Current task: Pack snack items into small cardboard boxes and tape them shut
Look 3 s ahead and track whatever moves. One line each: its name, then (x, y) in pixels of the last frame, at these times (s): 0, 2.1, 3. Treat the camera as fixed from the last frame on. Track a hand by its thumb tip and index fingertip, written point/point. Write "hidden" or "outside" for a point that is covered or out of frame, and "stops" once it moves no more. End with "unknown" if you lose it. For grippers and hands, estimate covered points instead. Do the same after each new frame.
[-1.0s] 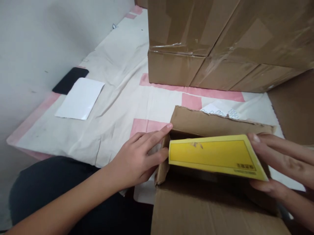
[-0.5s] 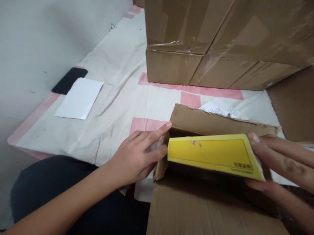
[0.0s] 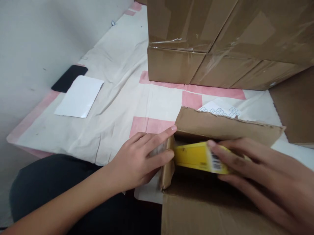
yellow snack carton: (202, 157) (226, 163) (226, 163)
small narrow cardboard box: (218, 183) (234, 195) (227, 191)
left hand: (154, 154)/(168, 154) (169, 162)/(195, 152) (156, 157)/(179, 154)
right hand: (223, 174)/(202, 151) (299, 211)/(273, 185) (286, 215)/(268, 192)

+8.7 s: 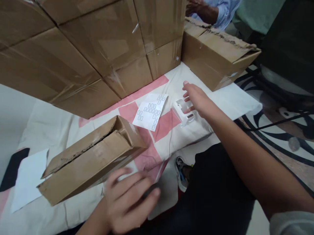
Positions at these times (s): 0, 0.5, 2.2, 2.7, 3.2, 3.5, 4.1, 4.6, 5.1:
white tape dispenser: (185, 112) (184, 109) (190, 117) (188, 114) (183, 108) stops
left hand: (146, 191)/(153, 200) (198, 119)/(185, 92) (197, 124)/(193, 97) (199, 121)/(188, 94) (195, 114)/(179, 92) stops
right hand: (184, 81)/(182, 91) (193, 83)/(187, 91) (210, 95)/(201, 99) (204, 108)/(193, 108) unknown

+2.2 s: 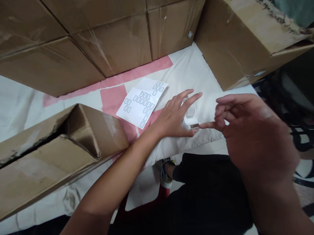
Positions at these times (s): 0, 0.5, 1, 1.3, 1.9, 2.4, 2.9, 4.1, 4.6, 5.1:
white tape dispenser: (189, 117) (188, 114) (184, 106) (184, 106) (185, 107) stops
strip of clear tape: hidden (199, 129) (201, 128) (201, 127) (200, 128) (199, 129) (198, 127) (195, 128) (190, 129) (196, 127)
left hand: (197, 130)/(202, 95) (201, 128)/(197, 89) (198, 118)/(184, 83) (198, 118)/(184, 84) (202, 122)/(186, 86) (202, 122)/(186, 86) (201, 120)/(185, 86) (194, 118)/(187, 90) (200, 120)/(185, 89) (200, 120)/(185, 89)
right hand: (243, 104)/(220, 105) (221, 122)/(202, 115) unknown

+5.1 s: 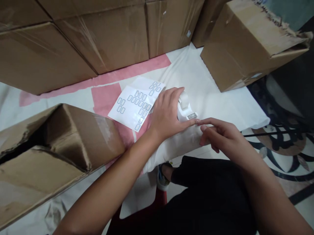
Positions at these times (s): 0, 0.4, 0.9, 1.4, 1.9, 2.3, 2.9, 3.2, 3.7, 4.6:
white tape dispenser: (185, 109) (186, 109) (186, 111) (186, 109) (188, 108) (187, 108) (188, 108) (191, 111) (195, 113) (194, 112)
strip of clear tape: (197, 129) (194, 133) (194, 129) (195, 131) (196, 129) (194, 130) (196, 130) (197, 134) (209, 132) (196, 131)
left hand: (201, 122)/(186, 90) (201, 122)/(187, 91) (193, 123)/(189, 91) (195, 117)/(191, 90) (195, 117)/(191, 90) (190, 118)/(189, 90) (201, 126)/(188, 86) (205, 128)/(193, 88) (203, 122)/(190, 90) (195, 122)/(190, 92)
right hand: (200, 126)/(194, 128) (193, 128)/(194, 139) (191, 129)/(200, 139) (190, 129)/(199, 139) (191, 127)/(196, 136) (192, 129)/(197, 134) (191, 130)/(197, 138) (194, 129)/(205, 142) (210, 138)/(222, 149) (196, 138)/(207, 148)

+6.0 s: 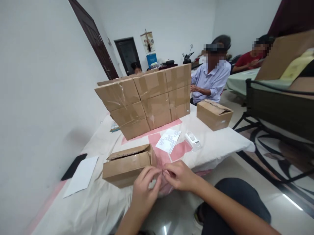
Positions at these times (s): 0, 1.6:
left hand: (159, 175)/(162, 173) (147, 220)/(153, 212)
right hand: (165, 174)/(164, 176) (151, 215)/(153, 207)

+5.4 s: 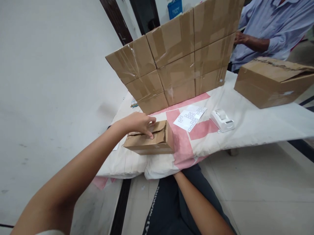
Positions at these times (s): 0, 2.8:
left hand: (155, 139)/(151, 128) (161, 134)/(161, 119)

